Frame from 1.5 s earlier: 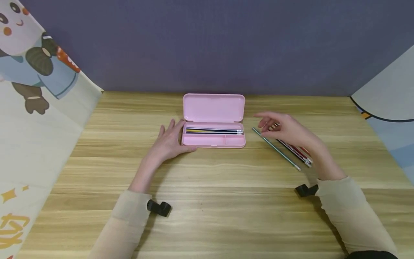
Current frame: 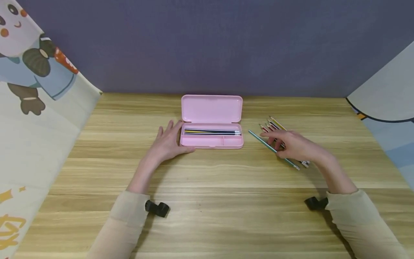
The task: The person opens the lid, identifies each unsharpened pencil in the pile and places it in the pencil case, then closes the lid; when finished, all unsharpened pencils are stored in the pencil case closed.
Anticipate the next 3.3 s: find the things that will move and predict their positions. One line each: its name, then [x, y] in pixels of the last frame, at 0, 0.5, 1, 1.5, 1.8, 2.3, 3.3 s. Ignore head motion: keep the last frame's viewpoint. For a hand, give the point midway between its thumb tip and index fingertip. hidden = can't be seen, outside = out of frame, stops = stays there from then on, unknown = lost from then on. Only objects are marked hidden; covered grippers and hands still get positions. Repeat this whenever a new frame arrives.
teal striped unsharpened pencil: [274, 150] [276, 148] [259, 125] [232, 113] [220, 110] [211, 120] [212, 129]
right hand: [273, 144] [272, 140] [257, 121] [232, 112] [220, 110] [211, 119] unknown

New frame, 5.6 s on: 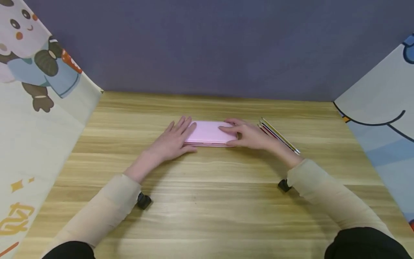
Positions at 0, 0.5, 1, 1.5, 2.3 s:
right hand: [225, 136] [217, 135] stops

